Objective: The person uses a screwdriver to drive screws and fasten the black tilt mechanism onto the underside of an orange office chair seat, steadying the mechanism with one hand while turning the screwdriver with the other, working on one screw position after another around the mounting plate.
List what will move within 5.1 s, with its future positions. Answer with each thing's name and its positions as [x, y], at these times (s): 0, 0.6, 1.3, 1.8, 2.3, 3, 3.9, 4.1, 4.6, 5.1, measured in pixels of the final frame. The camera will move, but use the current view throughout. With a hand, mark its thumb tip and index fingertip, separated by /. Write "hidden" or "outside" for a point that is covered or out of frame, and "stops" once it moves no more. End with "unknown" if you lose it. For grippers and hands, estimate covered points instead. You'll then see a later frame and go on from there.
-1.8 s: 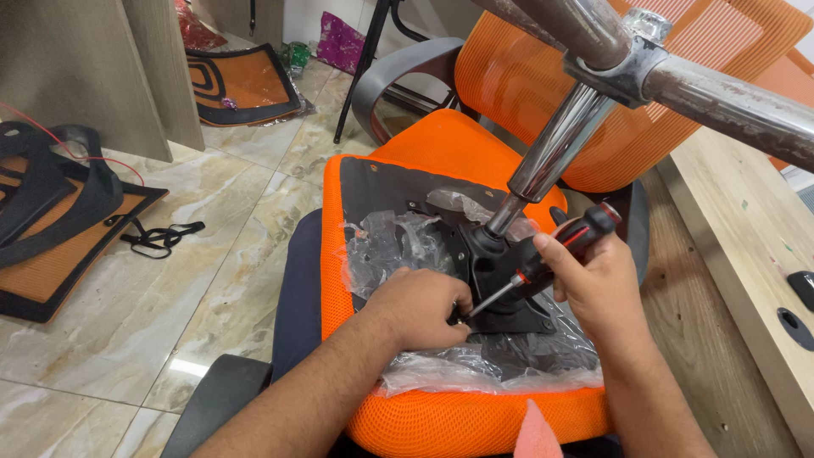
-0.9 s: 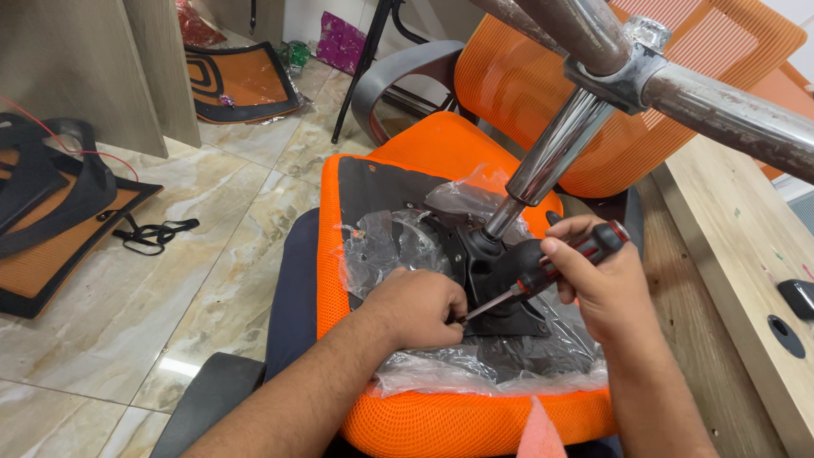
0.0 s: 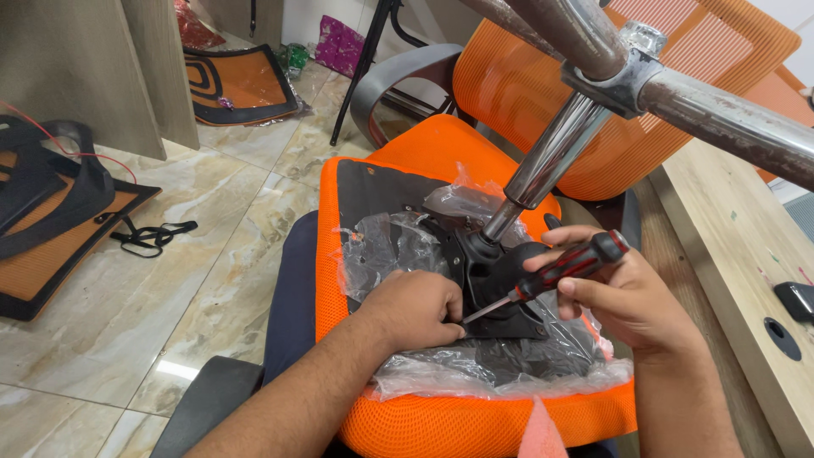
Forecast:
right hand: [567, 285]/[556, 239] [544, 258]/[545, 242] [554, 265]/[550, 240] [559, 276]/[553, 239] [553, 276]/[546, 238] [543, 257]/[547, 237] [552, 256]/[556, 230] [552, 274]/[561, 230] [560, 287]/[552, 239] [544, 277]/[549, 241]

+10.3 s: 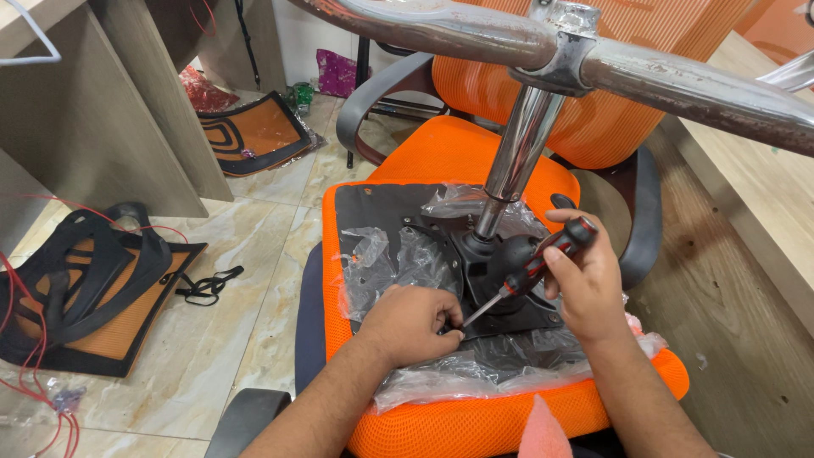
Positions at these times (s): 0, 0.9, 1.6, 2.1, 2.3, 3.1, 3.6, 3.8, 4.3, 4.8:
right hand: [550, 250]/[554, 215] [532, 252]/[551, 223] [531, 253]/[533, 232] [527, 257]/[534, 233] [528, 266]/[530, 233] [518, 264]/[527, 237] [504, 269]/[515, 262] [509, 274]/[512, 236] [510, 278]/[510, 241] [507, 274]/[508, 251]

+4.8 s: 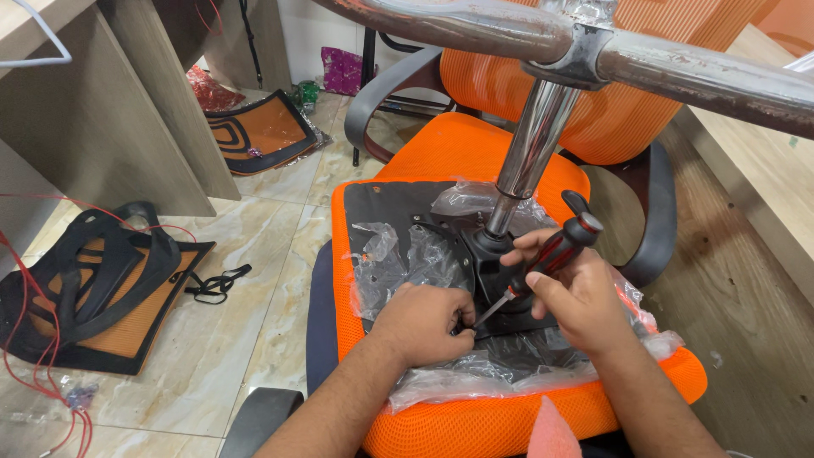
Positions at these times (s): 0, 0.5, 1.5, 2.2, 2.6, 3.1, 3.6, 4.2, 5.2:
red and black screwdriver: [535, 270] [534, 270] [530, 265] [524, 263] [517, 263] [495, 275] [463, 274] [412, 273] [403, 275]
left hand: [467, 341]/[464, 326] [468, 340]/[465, 327] [463, 344]/[463, 330] [462, 344]/[464, 332] [464, 342]/[464, 329] [464, 341]/[460, 322] [418, 234]/[463, 274] [380, 278]/[382, 267] [379, 280]/[370, 277]
right hand: [522, 272]/[522, 249] [529, 272]/[531, 231] [519, 267]/[534, 248] [510, 267]/[522, 256] [506, 266]/[518, 251] [488, 298]/[481, 274] [481, 307]/[483, 275] [562, 245]/[550, 254] [590, 236]/[564, 254]

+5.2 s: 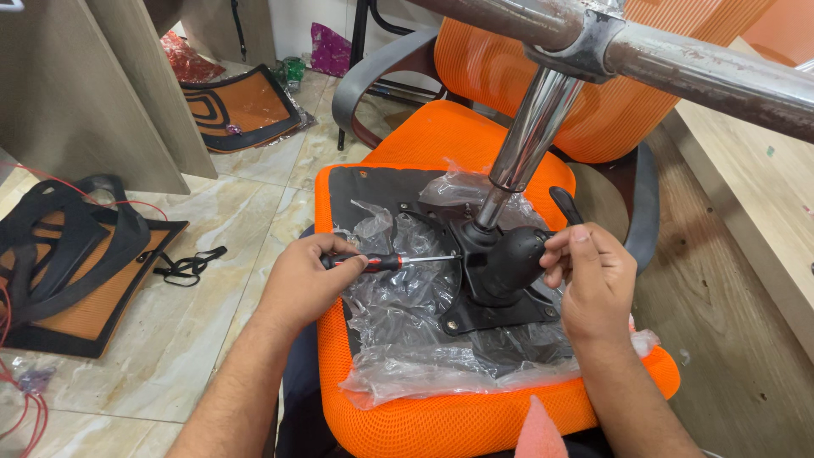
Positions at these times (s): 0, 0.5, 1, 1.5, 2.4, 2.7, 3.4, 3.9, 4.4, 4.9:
red and black screwdriver: [388, 261] [383, 264] [384, 265] [384, 265] [389, 254] [388, 248] [389, 238] [389, 232] [389, 239] [392, 240]
left hand: [363, 265]/[354, 261] [357, 266]/[350, 261] [356, 269]/[350, 265] [364, 286]/[366, 262] [386, 274]/[373, 243] [366, 256]/[377, 236] [372, 247]/[378, 240] [387, 247]/[368, 234] [394, 251]/[374, 237] [394, 252]/[378, 238]

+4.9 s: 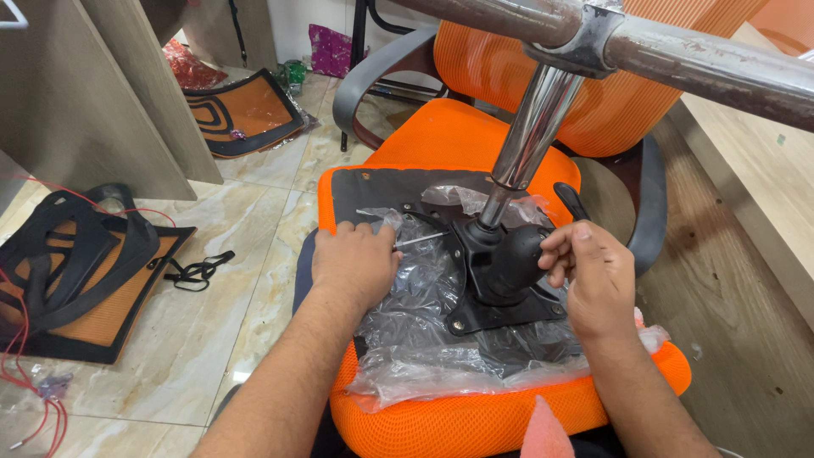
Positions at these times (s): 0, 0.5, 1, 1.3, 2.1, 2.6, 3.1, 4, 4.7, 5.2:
red and black screwdriver: [396, 246] [396, 241] [399, 236] [396, 228] [368, 220] [386, 241] [410, 220] [555, 247] [588, 274] [625, 263]
left hand: [397, 257]/[381, 243] [393, 253]/[374, 241] [377, 242]/[377, 228] [390, 235]/[375, 221] [391, 239]/[388, 224] [410, 243]/[413, 238] [400, 242]/[405, 236] [495, 237]/[489, 248] [507, 316]/[511, 314] [534, 287]/[522, 257]
right hand: [586, 226]/[549, 245] [588, 226]/[550, 245] [592, 225]/[552, 245] [592, 225]/[552, 245] [582, 229]/[548, 248] [567, 231]/[547, 248] [566, 231]/[546, 247] [599, 256]/[604, 231] [611, 263]/[620, 246] [678, 248]/[666, 224]

